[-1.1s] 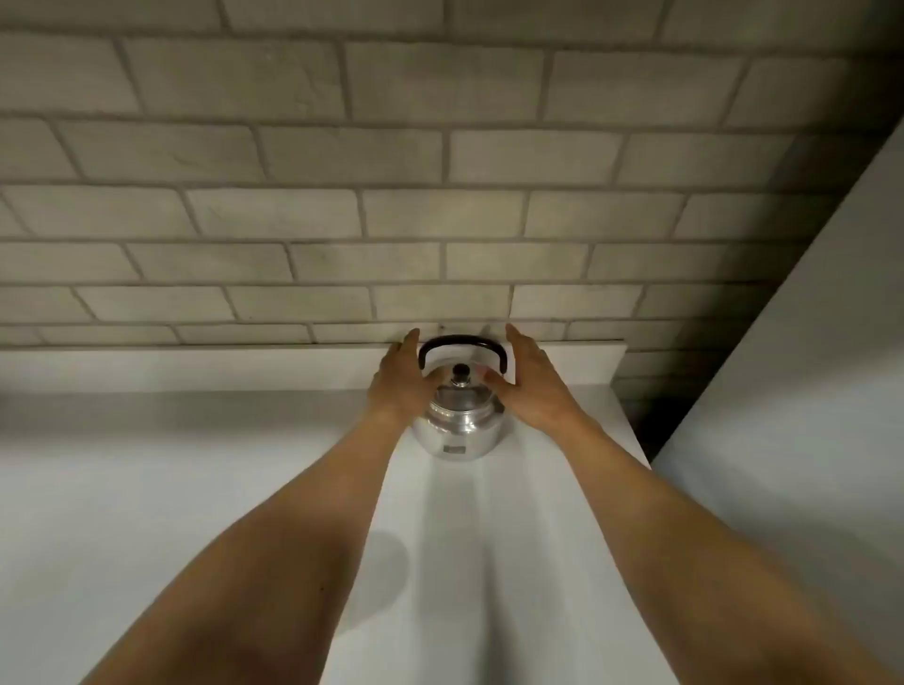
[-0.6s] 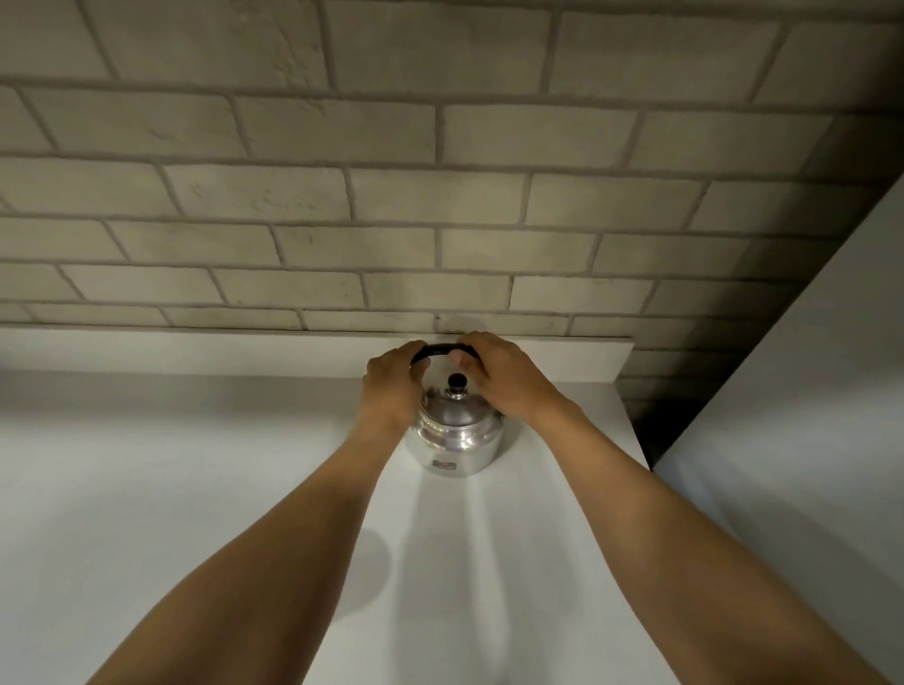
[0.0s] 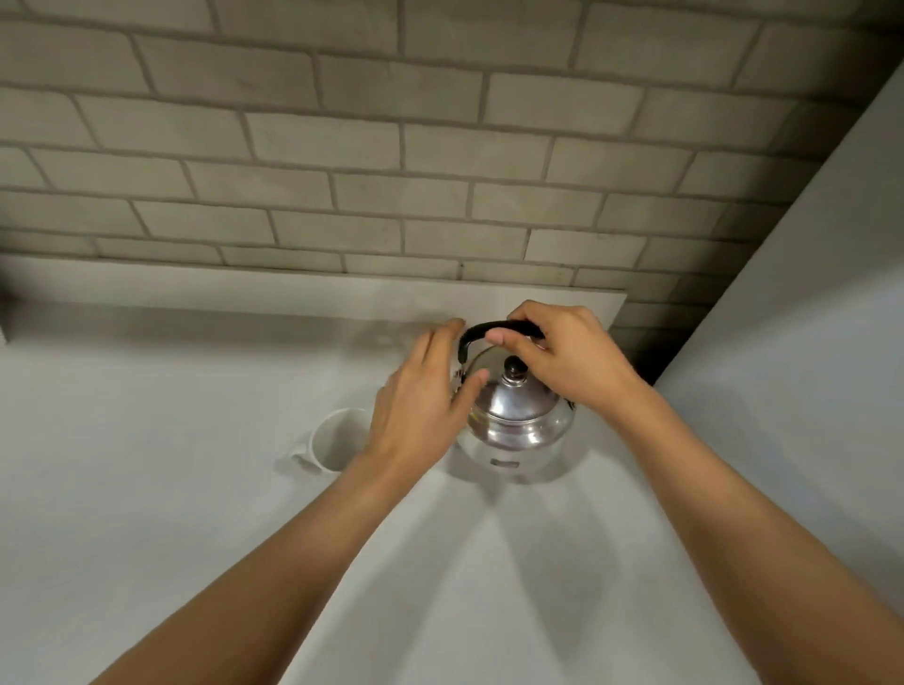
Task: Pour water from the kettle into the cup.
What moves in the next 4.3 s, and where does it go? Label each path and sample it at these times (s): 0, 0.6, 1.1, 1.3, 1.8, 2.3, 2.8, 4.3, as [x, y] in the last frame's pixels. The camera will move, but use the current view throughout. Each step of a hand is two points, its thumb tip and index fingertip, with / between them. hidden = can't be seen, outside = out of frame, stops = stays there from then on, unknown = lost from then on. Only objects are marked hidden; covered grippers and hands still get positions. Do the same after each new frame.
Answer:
silver kettle with black handle: [514, 405] [503, 458] [491, 449] [480, 441] [481, 431] [494, 427] [483, 419] [485, 413]
left hand: [482, 368]/[465, 325] [508, 488]/[478, 415] [489, 459]/[448, 394] [472, 452]/[432, 389] [473, 436]/[436, 375] [479, 431]/[444, 376] [476, 425]/[442, 369] [471, 413]/[443, 366]
right hand: [493, 329]/[506, 335] [475, 378]/[491, 381] [402, 370]/[420, 354] [376, 373]/[391, 363] [352, 374]/[371, 358] [352, 371]/[369, 355] [344, 367]/[370, 352] [332, 368]/[361, 352]

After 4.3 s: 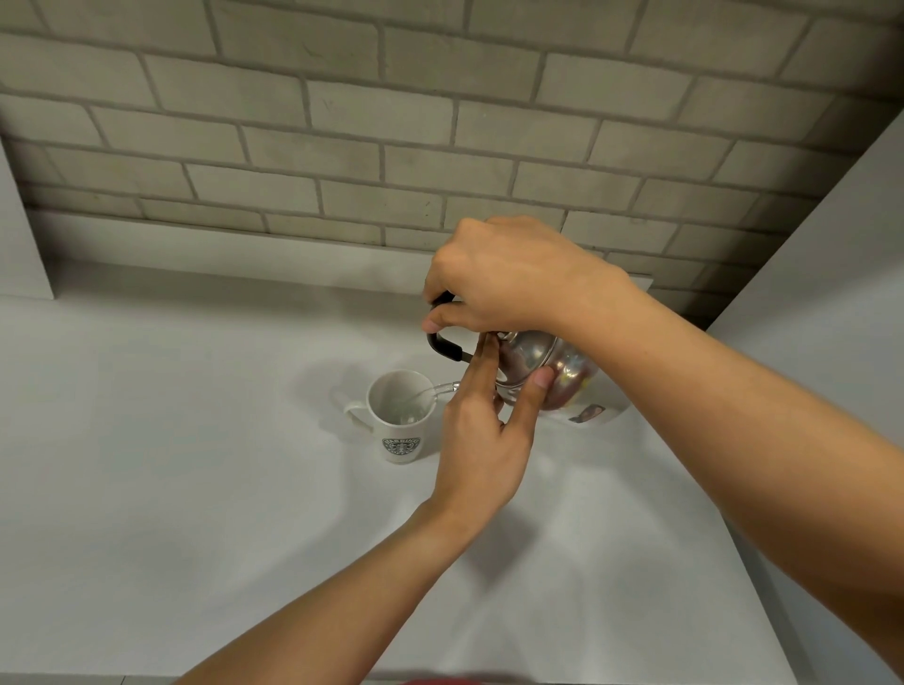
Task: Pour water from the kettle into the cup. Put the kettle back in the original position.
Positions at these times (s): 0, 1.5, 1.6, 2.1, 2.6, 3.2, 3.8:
silver kettle with black handle: [551, 367] [536, 402] [541, 406] [550, 399] [539, 322] [519, 312] [518, 309]
left hand: [543, 364]/[515, 322] [488, 367]/[466, 358] [491, 353]/[476, 318] [509, 336]/[513, 322] [506, 269]/[511, 256] [489, 265]/[499, 255] [500, 266]/[493, 244]
right hand: [415, 318]/[436, 307] [513, 328]/[516, 306] [525, 332]/[528, 310] [601, 338]/[587, 310] [595, 286]/[586, 293] [561, 274]/[556, 281] [559, 282]/[561, 268]

